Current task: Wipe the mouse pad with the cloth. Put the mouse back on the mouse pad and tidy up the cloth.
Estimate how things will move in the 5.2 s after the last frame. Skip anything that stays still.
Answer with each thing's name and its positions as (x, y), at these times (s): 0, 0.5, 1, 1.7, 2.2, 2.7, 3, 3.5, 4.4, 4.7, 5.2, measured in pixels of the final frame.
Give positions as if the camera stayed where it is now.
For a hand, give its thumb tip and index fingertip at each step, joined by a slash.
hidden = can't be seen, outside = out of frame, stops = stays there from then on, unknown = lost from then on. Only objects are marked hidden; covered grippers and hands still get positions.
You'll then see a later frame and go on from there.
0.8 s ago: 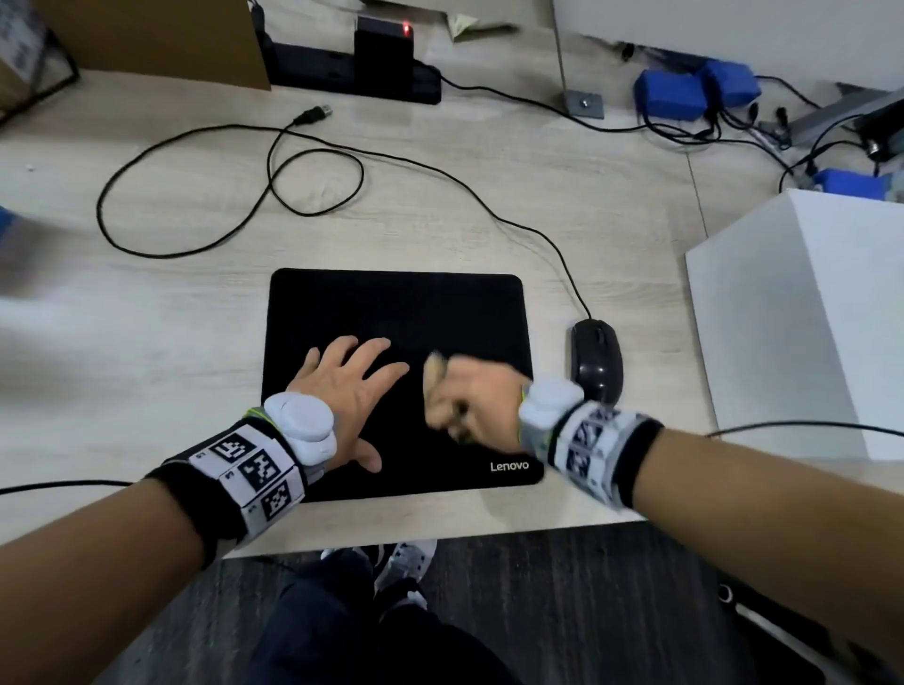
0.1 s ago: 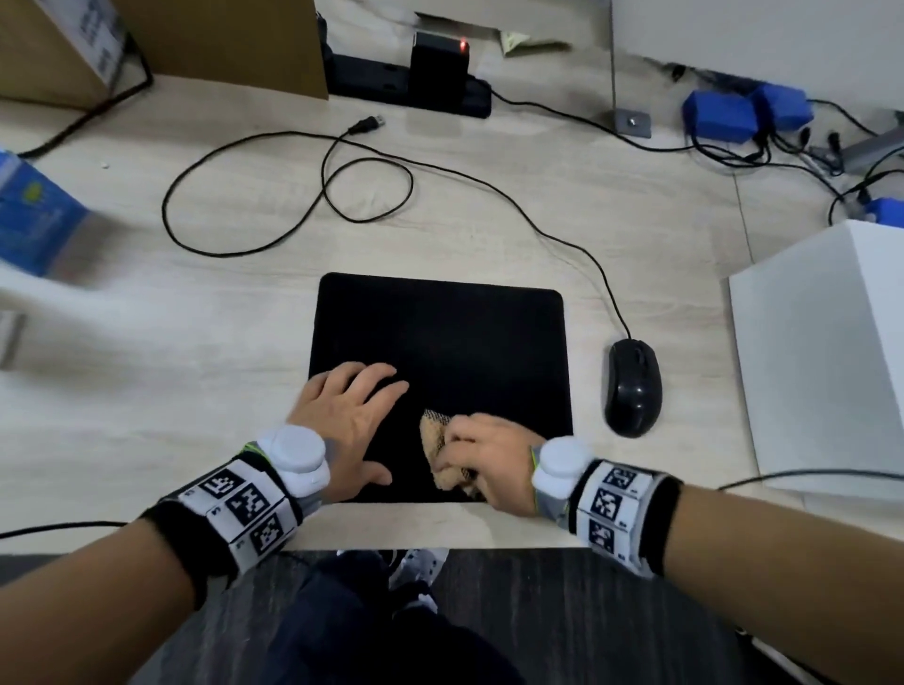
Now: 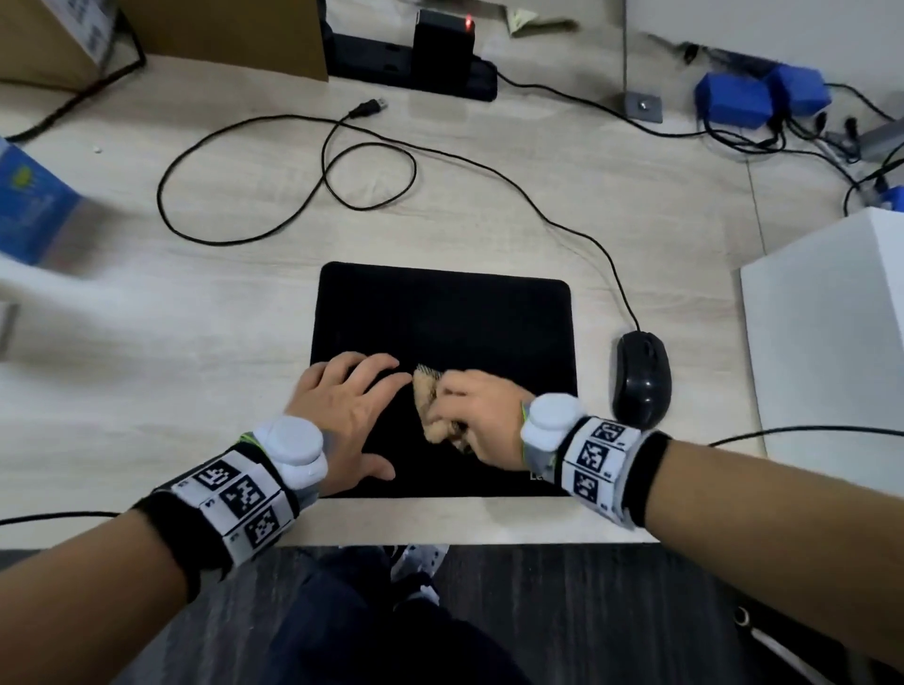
tan knitted cloth: (432, 404) (402, 366) (396, 278) (326, 273) (312, 381) (490, 332) (640, 372) (525, 360) (708, 391) (659, 374) (546, 456)
black wired mouse: (641, 379) (641, 379) (641, 379) (641, 379) (641, 379) (641, 379) (634, 375) (521, 334) (637, 351) stops
black Lenovo mouse pad: (444, 380) (444, 380) (444, 380) (444, 380) (444, 380) (443, 383) (444, 388) (439, 386) (573, 382) (580, 382) (580, 382)
left hand: (404, 465)/(414, 364) (358, 454)/(355, 377) (321, 435)/(311, 364) (304, 429)/(300, 365) (277, 403)/(299, 354) (333, 325)/(303, 285) (349, 316)/(319, 297) (348, 337)/(323, 327) (467, 329)/(448, 326) (618, 384)/(586, 327) (506, 368)/(530, 408)
right hand: (464, 430)/(435, 435) (420, 405)/(396, 388) (411, 309)/(391, 298) (342, 294)/(323, 290) (339, 413)/(319, 411) (492, 306)/(503, 292) (610, 351)/(665, 341) (505, 339)/(547, 339) (699, 357)/(721, 360) (691, 322)/(668, 345) (591, 405)/(523, 417)

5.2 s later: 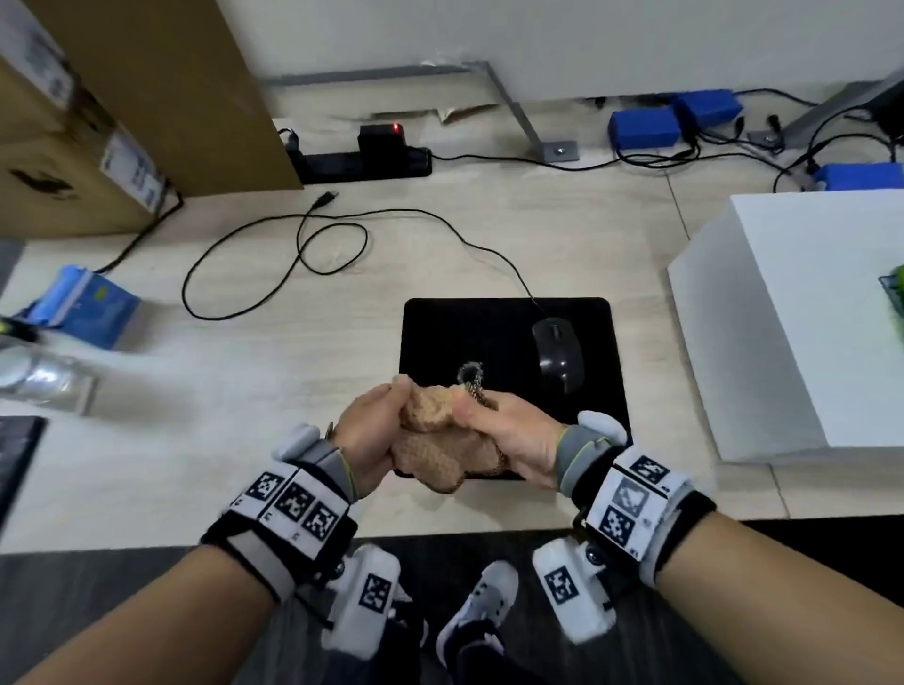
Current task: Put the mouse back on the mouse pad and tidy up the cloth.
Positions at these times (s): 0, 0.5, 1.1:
tan knitted cloth: (442, 438) (394, 414) (273, 381)
left hand: (408, 372)/(431, 402) (356, 378)/(359, 349) (240, 378)/(255, 370)
right hand: (443, 385)/(431, 411) (419, 374)/(417, 380) (307, 389)/(302, 384)

